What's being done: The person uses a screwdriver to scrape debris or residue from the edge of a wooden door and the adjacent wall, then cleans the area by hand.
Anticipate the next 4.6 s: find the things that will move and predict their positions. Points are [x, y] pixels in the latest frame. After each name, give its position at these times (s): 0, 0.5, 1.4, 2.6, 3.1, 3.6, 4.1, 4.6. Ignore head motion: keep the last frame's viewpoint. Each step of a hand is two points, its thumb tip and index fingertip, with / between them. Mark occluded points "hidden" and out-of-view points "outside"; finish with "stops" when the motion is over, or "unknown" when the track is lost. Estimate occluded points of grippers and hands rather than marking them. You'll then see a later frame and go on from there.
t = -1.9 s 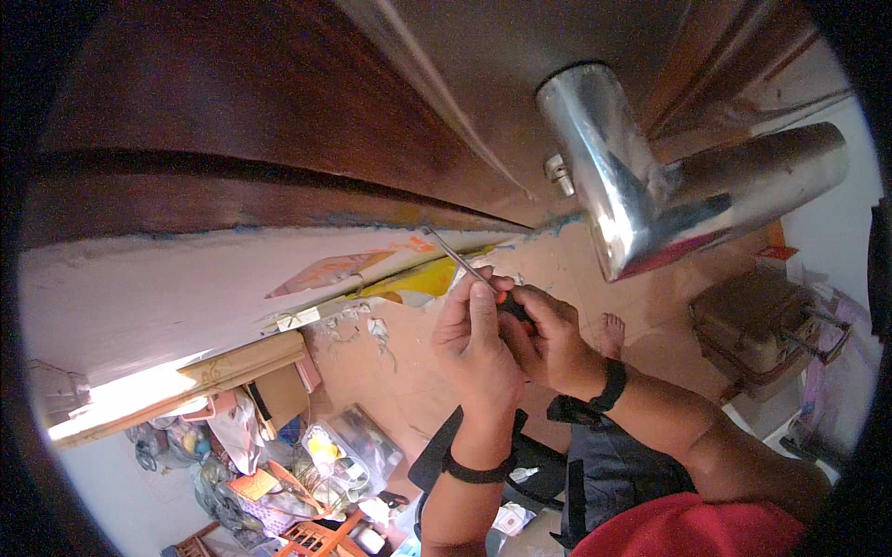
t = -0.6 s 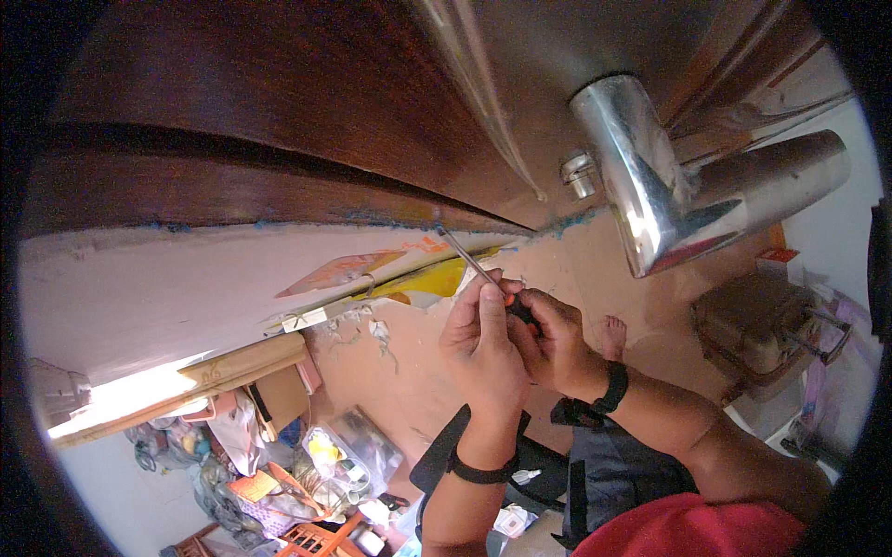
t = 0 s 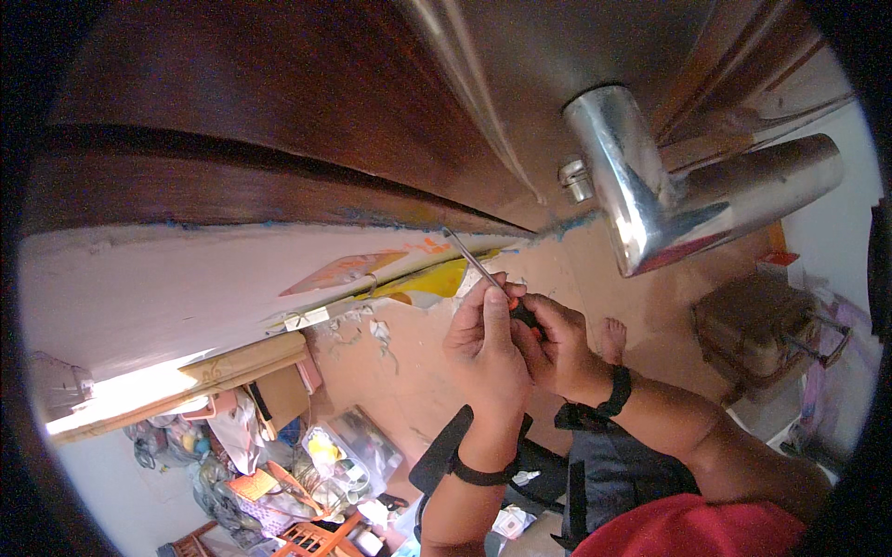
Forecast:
screwdriver with black and orange handle: [498, 285] [494, 282] [581, 312] [601, 311] [611, 310] [609, 313] [539, 306] [498, 289]
left hand: [493, 293]/[502, 277] [492, 288]/[503, 275] [437, 248]/[444, 241] [422, 248]/[439, 225] [421, 240]/[425, 238] [399, 245]/[412, 245] [440, 282]/[435, 258] [469, 276]/[471, 260]
right hand: [511, 324]/[508, 299] [511, 318]/[508, 292] [588, 333]/[585, 322] [603, 336]/[601, 321] [613, 335]/[613, 319] [611, 336]/[611, 319] [552, 329]/[547, 311] [517, 320]/[515, 300]

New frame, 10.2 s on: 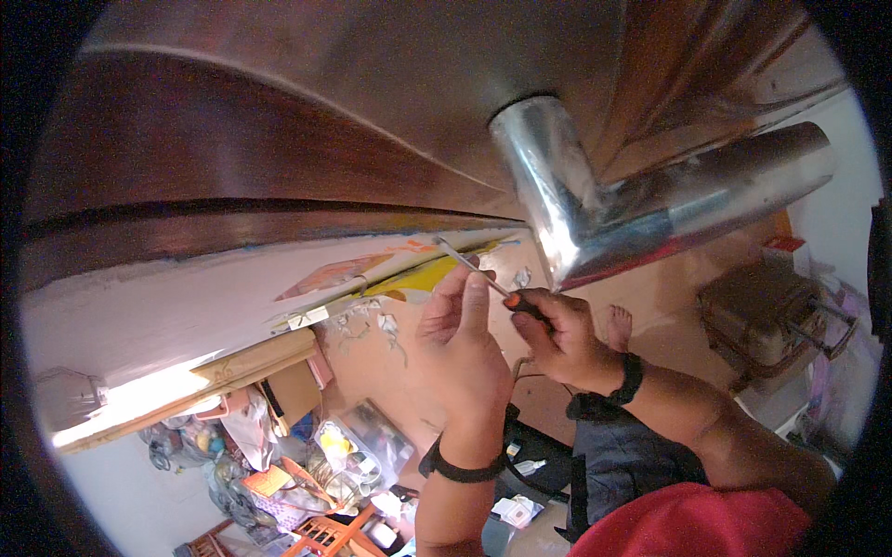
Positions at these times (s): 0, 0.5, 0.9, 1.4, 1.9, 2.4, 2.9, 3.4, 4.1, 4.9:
screwdriver with black and orange handle: [500, 290] [565, 301] [583, 298] [576, 301] [566, 305] [567, 308] [572, 305] [525, 276] [515, 270] [502, 278]
left hand: [465, 278]/[470, 263] [414, 251]/[427, 241] [384, 242]/[405, 236] [375, 243]/[399, 226] [382, 266]/[401, 232] [326, 335]/[340, 338] [438, 254]/[444, 255] [431, 304]/[444, 306] [452, 359]/[456, 365] [457, 365]/[463, 366]
right hand: [508, 318]/[505, 300] [571, 318]/[567, 302] [584, 317]/[581, 300] [584, 322]/[582, 305] [574, 330]/[574, 313] [575, 331]/[573, 312] [580, 331]/[577, 316] [538, 308]/[532, 287] [522, 304]/[521, 283] [509, 310]/[508, 289]

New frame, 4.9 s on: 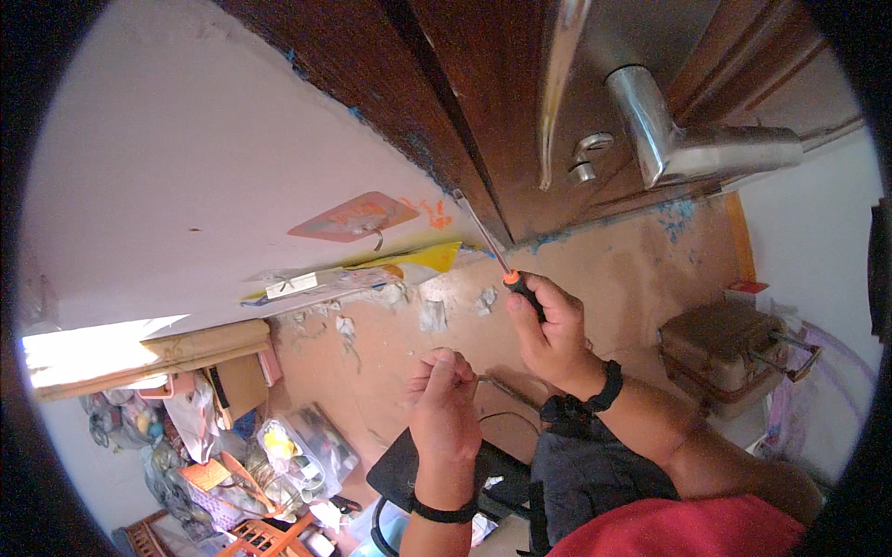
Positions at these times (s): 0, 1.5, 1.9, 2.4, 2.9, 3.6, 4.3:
screwdriver with black and orange handle: [505, 267] [491, 267] [490, 266] [491, 264] [487, 261] [486, 265] [496, 268]
left hand: [446, 353]/[453, 356] [504, 285]/[502, 271] [500, 282]/[502, 268] [507, 280]/[504, 266] [505, 279]/[502, 265] [504, 282]/[503, 270] [509, 282]/[508, 270]

